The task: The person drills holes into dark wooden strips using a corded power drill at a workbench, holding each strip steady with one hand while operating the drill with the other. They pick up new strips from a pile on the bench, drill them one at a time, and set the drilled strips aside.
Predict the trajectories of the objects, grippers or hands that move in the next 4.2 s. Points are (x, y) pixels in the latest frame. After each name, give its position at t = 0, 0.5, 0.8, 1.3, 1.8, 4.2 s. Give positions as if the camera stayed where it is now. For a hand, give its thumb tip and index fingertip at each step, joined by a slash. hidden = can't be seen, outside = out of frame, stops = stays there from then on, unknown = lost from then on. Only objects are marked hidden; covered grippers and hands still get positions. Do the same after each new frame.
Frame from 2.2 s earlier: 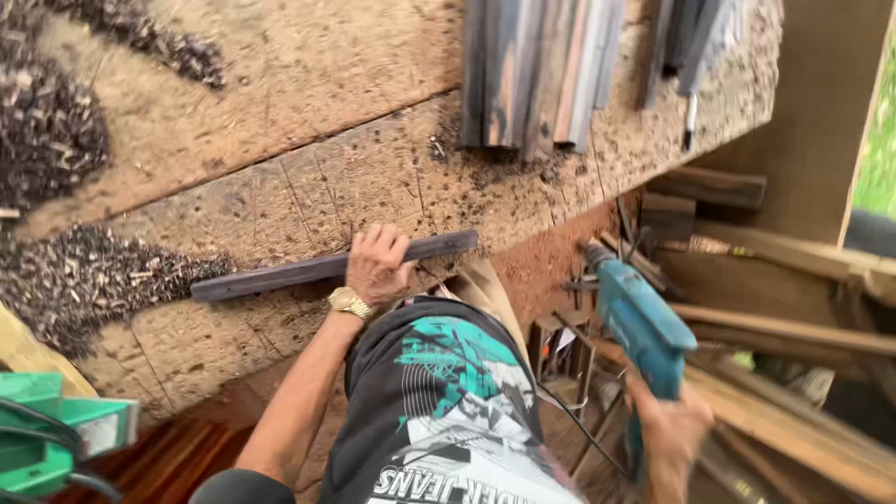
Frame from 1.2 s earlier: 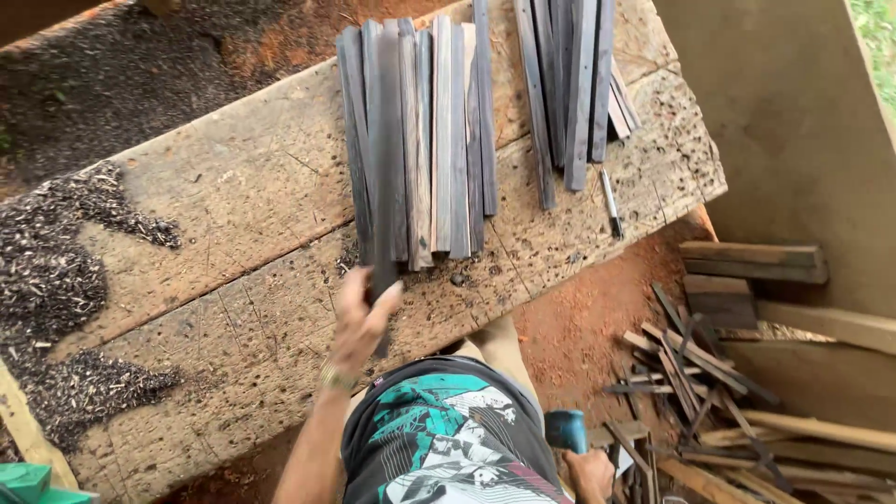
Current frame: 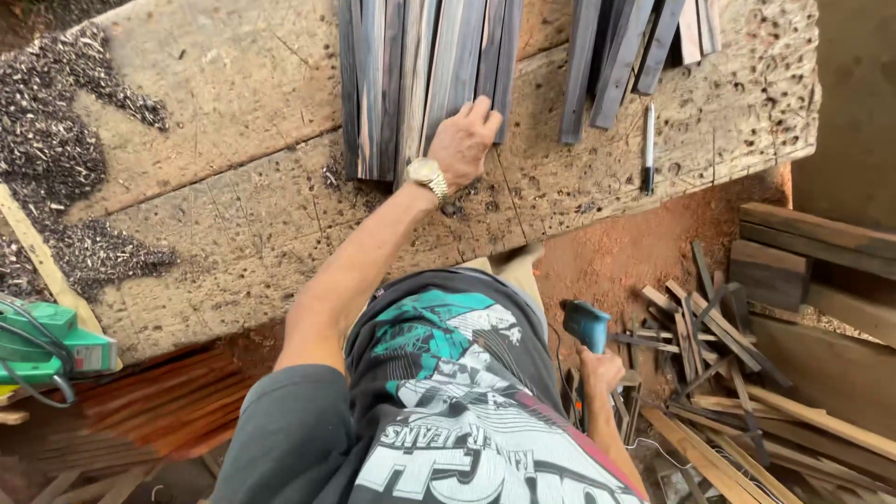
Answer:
teal corded power drill: (587, 326) (567, 338) (556, 332) (536, 301) (532, 344) hidden
dark wooden strip: (508, 49) (464, 19) outside (284, 191) (96, 303) (99, 399)
left hand: (482, 142)/(487, 128) (481, 128)/(479, 125) (447, 122)/(451, 109) (417, 218)/(417, 229) (294, 313)/(296, 277) (111, 373)/(170, 344)
right hand: (581, 345)/(595, 353) (564, 357)/(573, 367) (546, 350)/(565, 356) (540, 318)/(552, 326) (531, 362)/(542, 374) unknown

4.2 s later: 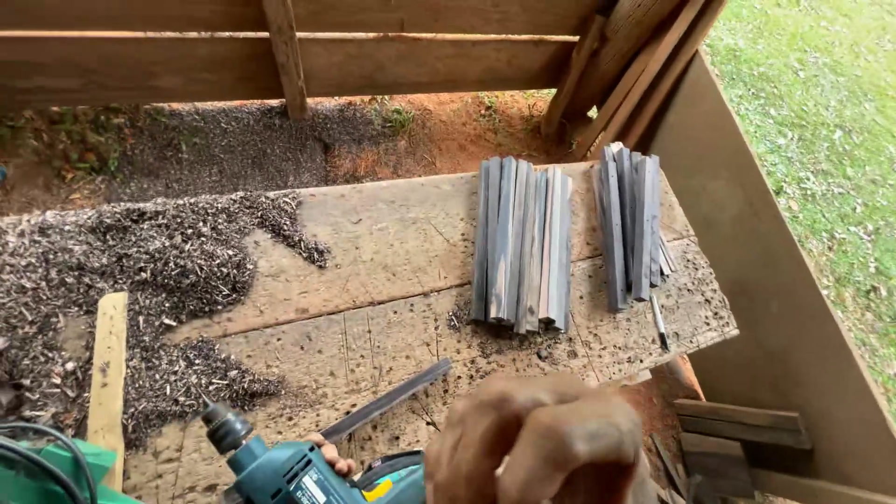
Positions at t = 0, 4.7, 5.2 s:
teal corded power drill: (291, 473) outside outside
right hand: (605, 477)/outside outside outside

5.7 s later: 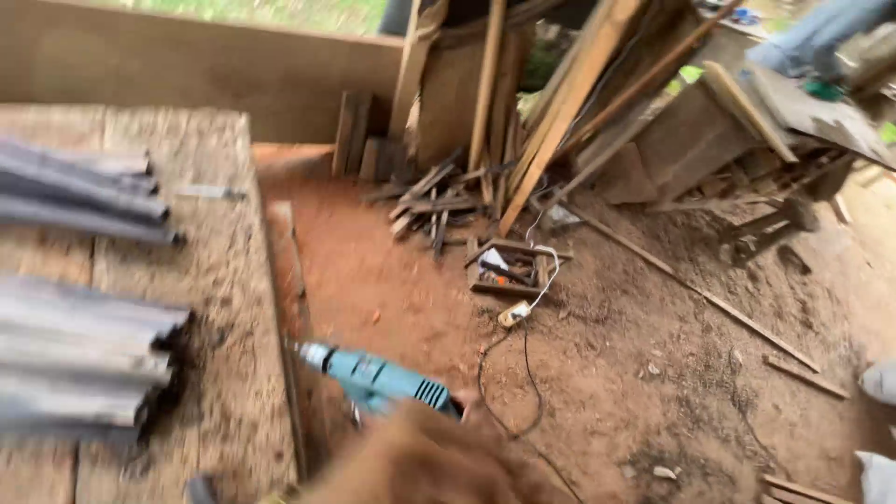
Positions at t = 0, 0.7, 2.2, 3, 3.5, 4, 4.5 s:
teal corded power drill: (385, 384) (367, 462) (419, 456) (411, 467) (415, 463) (402, 457) (395, 463)
left hand: (390, 437)/(353, 462) (313, 474)/(345, 441) (324, 498)/(306, 498) (323, 497)/(302, 499) (324, 497)/(301, 500) (322, 492)/(297, 499) (324, 491)/outside
right hand: (414, 425)/(411, 385) (444, 487)/(421, 430) outside/(471, 493) outside/(460, 502) outside/(464, 499) outside/(463, 498) outside

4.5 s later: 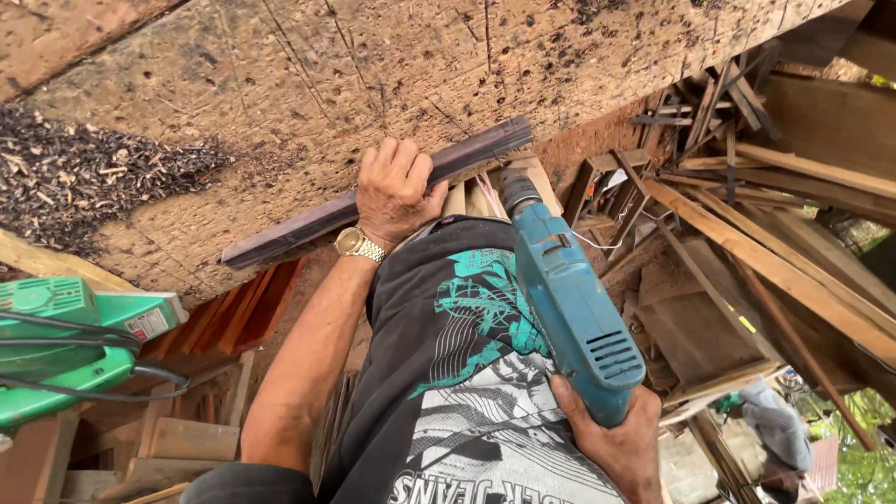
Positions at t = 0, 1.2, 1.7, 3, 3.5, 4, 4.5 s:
teal corded power drill: (571, 301) (556, 288) stops
dark wooden strip: (378, 193) (372, 175) (370, 172) (364, 168) stops
left hand: (443, 184)/(424, 169) (436, 175)/(419, 163) (434, 172)/(418, 162) stops
right hand: (559, 385)/(569, 380) (555, 375)/(571, 363) (560, 373)/(577, 358) (562, 372)/(575, 360) (560, 368)/(575, 360) (561, 366)/(575, 356) (561, 366)/(576, 352)

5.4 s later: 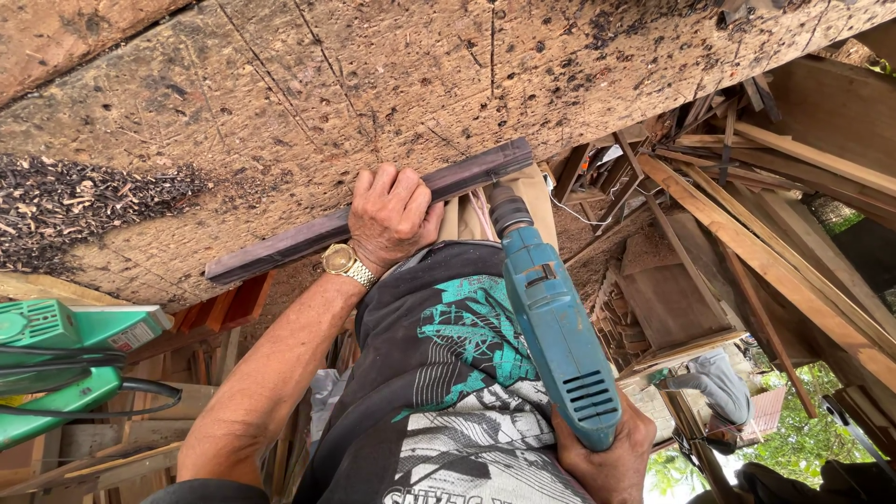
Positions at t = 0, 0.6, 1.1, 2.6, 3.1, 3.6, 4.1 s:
teal corded power drill: (557, 322) (555, 321) (555, 319) (573, 362) (614, 360) (569, 335) (557, 336)
dark wooden strip: (368, 211) (368, 212) (368, 210) (370, 224) (472, 167) (479, 153) (482, 157)
left hand: (435, 204)/(423, 198) (435, 204)/(422, 200) (435, 203)/(422, 201) (443, 211)/(427, 201) (533, 181)/(521, 139) (318, 235)/(299, 225) (326, 237)/(311, 220)
right hand: (557, 404)/(572, 387) (555, 404)/(572, 382) (556, 401)/(572, 382) (578, 446)/(600, 433) (573, 438)/(584, 427) (553, 410)/(563, 393) (542, 407)/(556, 392)

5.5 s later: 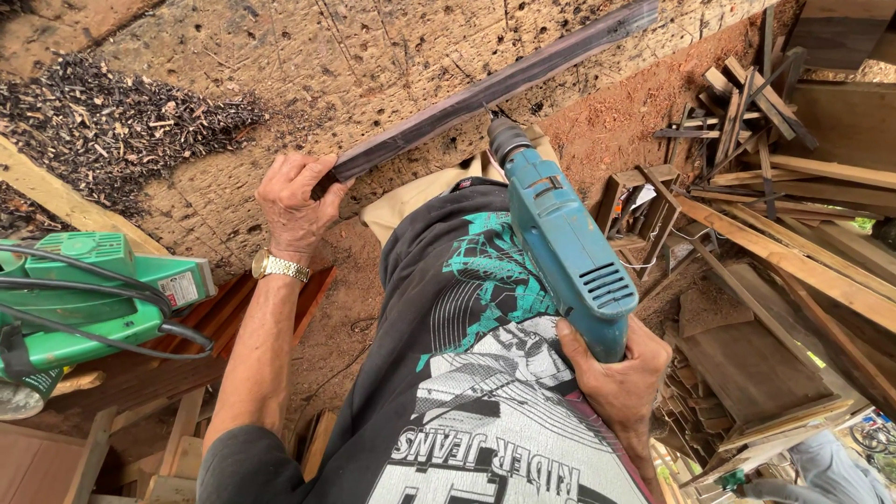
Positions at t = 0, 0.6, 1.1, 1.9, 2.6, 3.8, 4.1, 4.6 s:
teal corded power drill: (564, 241) (558, 230) (562, 228) (561, 231) (502, 216) (529, 247) (523, 243) (522, 235)
dark wooden strip: (486, 95) (490, 81) (482, 78) (482, 74) (460, 90) stops
left hand: (346, 184)/(333, 160) (440, 131)/(412, 108) (429, 128)/(409, 107) (432, 127)/(411, 107) (406, 139)/(380, 135) (409, 141)/(384, 122) stops
right hand: (562, 326)/(581, 315) (551, 320)/(576, 297) (565, 308)/(586, 299) (573, 309)/(590, 294) (540, 315)/(562, 290) (536, 327)/(558, 285) (534, 320)/(558, 274) (532, 312)/(551, 280)

